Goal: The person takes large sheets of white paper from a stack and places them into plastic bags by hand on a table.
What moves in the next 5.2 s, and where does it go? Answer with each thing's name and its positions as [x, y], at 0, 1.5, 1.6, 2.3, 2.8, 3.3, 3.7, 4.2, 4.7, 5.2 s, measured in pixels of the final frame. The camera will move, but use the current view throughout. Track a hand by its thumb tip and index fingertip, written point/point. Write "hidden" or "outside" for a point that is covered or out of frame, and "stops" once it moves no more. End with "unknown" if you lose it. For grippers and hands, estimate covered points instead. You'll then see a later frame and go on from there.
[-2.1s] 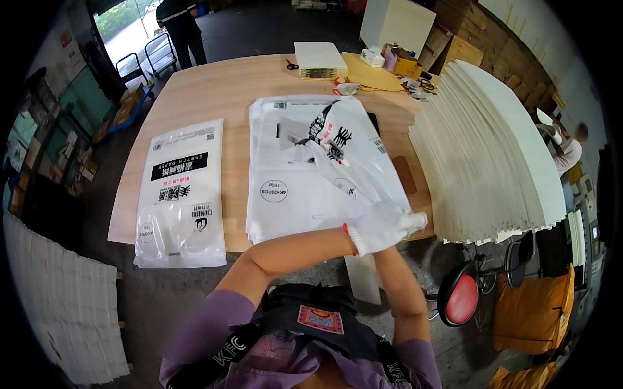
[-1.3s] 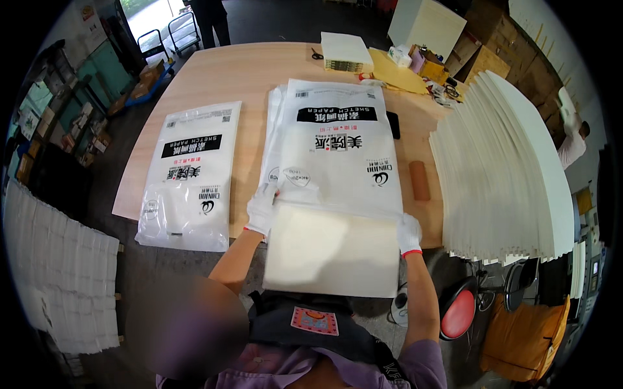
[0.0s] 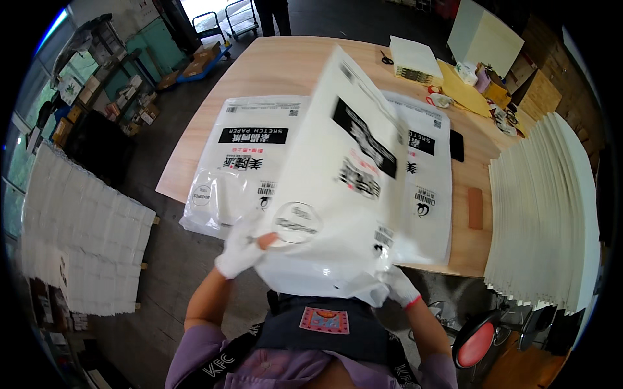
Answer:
printed plastic sketch paper bag: [341, 180] [251, 162] stops
printed plastic sketch paper bag: [423, 180] [423, 180] [423, 180] [423, 180] [423, 180] [423, 180] [423, 180] [384, 172] [386, 188] [427, 173]
bundle of white paper sheets: [582, 190] [586, 215] [585, 214] [549, 225] [426, 216] [427, 223] [448, 239] [461, 240] [437, 240] [439, 270]
left hand: [274, 236]/[263, 214] [444, 201]/[465, 183] [473, 223]/[497, 208] [551, 194]/[548, 198] [380, 207]/[381, 208] [425, 269]/[427, 232] [402, 240]/[404, 223] [384, 227]/[386, 222] [428, 150]/[436, 139] [480, 209]/[487, 202]
right hand: [376, 272]/[371, 264] [572, 315]/[577, 306] [575, 312]/[580, 303] unknown

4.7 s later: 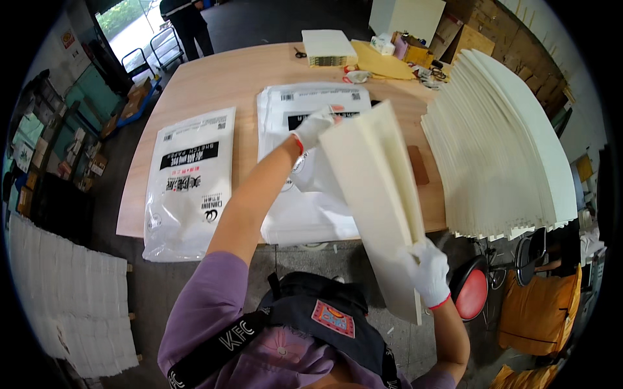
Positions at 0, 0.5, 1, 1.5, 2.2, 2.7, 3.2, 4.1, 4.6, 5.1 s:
printed plastic sketch paper bag: [311, 170] [330, 139] [343, 138] [300, 175] [311, 199] [322, 188] [210, 160] [189, 185] [195, 182] [195, 182]
bundle of white paper sheets: [380, 204] [393, 233] [378, 178] [322, 203] [313, 201] [323, 189] [216, 161] hidden hidden hidden
bundle of white paper sheets: [535, 122] [535, 122] [535, 122] [535, 122] [535, 122] [535, 122] [535, 122] [535, 122] [542, 139] [541, 135]
left hand: [340, 123]/[348, 111] [402, 158]/[410, 150] [428, 228]/[434, 224] [353, 246]/[362, 238] [261, 270]/[252, 272] [266, 253]/[265, 250] [148, 227]/[151, 214] [160, 231]/[147, 225] [268, 154]/[269, 129] [494, 231]/[519, 216]
right hand: [405, 253]/[409, 251] [410, 251]/[414, 249] [385, 198]/[387, 191] [387, 219]/[389, 202] [381, 283]/[372, 263] [382, 247]/[380, 246] [284, 218]/[279, 212] [269, 256]/[264, 252] [561, 225]/[566, 215] [557, 211]/[562, 198]

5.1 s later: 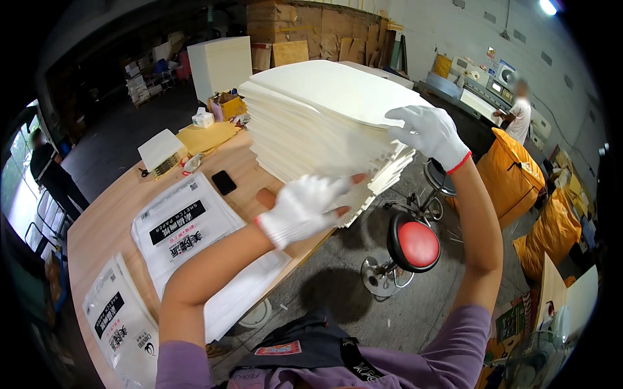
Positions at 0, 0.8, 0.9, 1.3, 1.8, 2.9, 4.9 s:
bundle of white paper sheets: [336, 89] [357, 93] [356, 94] [341, 87] [332, 148] [233, 277] [243, 275]
left hand: [338, 210]/[351, 177] [375, 184]/[393, 156] [372, 183]/[392, 153] [373, 183]/[380, 155] [273, 132]/[281, 134] [238, 302]/[222, 285] [225, 261]/[229, 250]
right hand: [395, 132]/[392, 116] [441, 110]/[442, 117] [429, 107]/[432, 120] [414, 92]/[408, 90] [408, 207]/[395, 198] [262, 267]/[262, 256] [313, 285]/[314, 279]

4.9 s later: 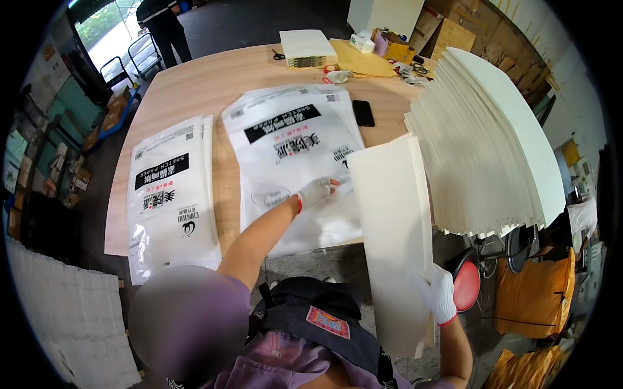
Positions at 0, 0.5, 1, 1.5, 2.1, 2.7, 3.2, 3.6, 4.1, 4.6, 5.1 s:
printed plastic sketch paper bag: [300, 160] [298, 141] [319, 154] [299, 186] [303, 210] [230, 181] [170, 195] stops
bundle of white paper sheets: [394, 238] [380, 219] [352, 196] [306, 203] [304, 210] [239, 181] [173, 195] hidden hidden hidden hidden
bundle of white paper sheets: [516, 117] [516, 117] [516, 117] [516, 117] [516, 117] [516, 117] [516, 117] [516, 117] [531, 139] [528, 129] [406, 163]
left hand: [328, 187]/[338, 180] [346, 148]/[354, 140] [399, 223]/[407, 217] [312, 269]/[312, 265] [246, 291]/[244, 283] [189, 253]/[179, 238] [151, 246]/[142, 233] [149, 230]/[140, 215] [349, 171]/[366, 146] [508, 131]/[508, 151] [343, 136]/[348, 135]
right hand: [410, 274]/[411, 268] [382, 238]/[388, 236] [349, 212]/[351, 202] [383, 253]/[385, 243] [375, 294]/[380, 295] [301, 249]/[297, 249] [221, 238]/[224, 238] [421, 228]/[423, 218] [545, 228]/[550, 216] [543, 201]/[547, 191] [508, 228]/[521, 202]

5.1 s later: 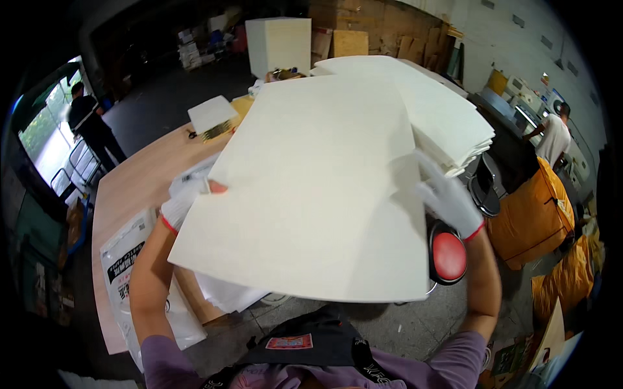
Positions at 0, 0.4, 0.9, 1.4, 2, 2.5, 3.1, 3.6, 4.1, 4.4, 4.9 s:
printed plastic sketch paper bag: [229, 292] [229, 292] [229, 292] [220, 227] [216, 208] [227, 202] [239, 236] [261, 264] [247, 262] [164, 266] [151, 283]
bundle of white paper sheets: [311, 185] [283, 250] [304, 236] [296, 238] [321, 254] [310, 235] [267, 255] [267, 264] [264, 261] [184, 265] [156, 283]
left hand: [236, 189]/[243, 186] [254, 272]/[253, 259] [286, 275]/[277, 259] [257, 248]/[259, 242] [258, 176]/[262, 169] [310, 267]/[317, 263] [280, 305]/[278, 295] [245, 358]/[239, 355] [219, 303]/[220, 296] [151, 325]/[150, 317] [147, 332]/[138, 326]
right hand: [421, 186]/[424, 156] [304, 243]/[303, 235] [299, 238]/[308, 237] [314, 266]/[326, 259] [329, 269]/[343, 261] [296, 212]/[292, 206] [331, 267]/[333, 259] [357, 325]/[363, 325] [325, 294]/[321, 291] [253, 297]/[247, 292] [203, 307]/[205, 309]

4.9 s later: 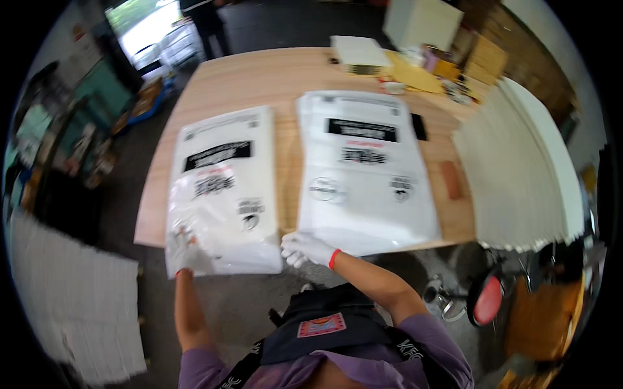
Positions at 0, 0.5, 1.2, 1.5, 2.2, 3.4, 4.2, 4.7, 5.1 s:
printed plastic sketch paper bag: [222, 190] [235, 190] stops
printed plastic sketch paper bag: [362, 167] [362, 167] [362, 167] [362, 167] [362, 167] [345, 171] [370, 163] [395, 158] [415, 177]
bundle of white paper sheets: [550, 146] [550, 146] [555, 147] [539, 166] [383, 220] [425, 218] [440, 251] [430, 237] [408, 229]
left hand: [189, 241]/[180, 230] [251, 180]/[245, 157] [525, 190]/[520, 188] [523, 146]/[520, 151] [354, 223]/[357, 215] [361, 217]/[359, 214] [382, 167]/[389, 157] [427, 152]/[439, 144] [448, 230]/[455, 224]
right hand: [286, 242]/[283, 243] [546, 228]/[551, 224] [577, 214]/[578, 208] [545, 217]/[549, 205] [430, 225]/[428, 216] [447, 254]/[451, 253] [453, 268]/[454, 270] [439, 249]/[444, 247] [401, 229]/[405, 220]

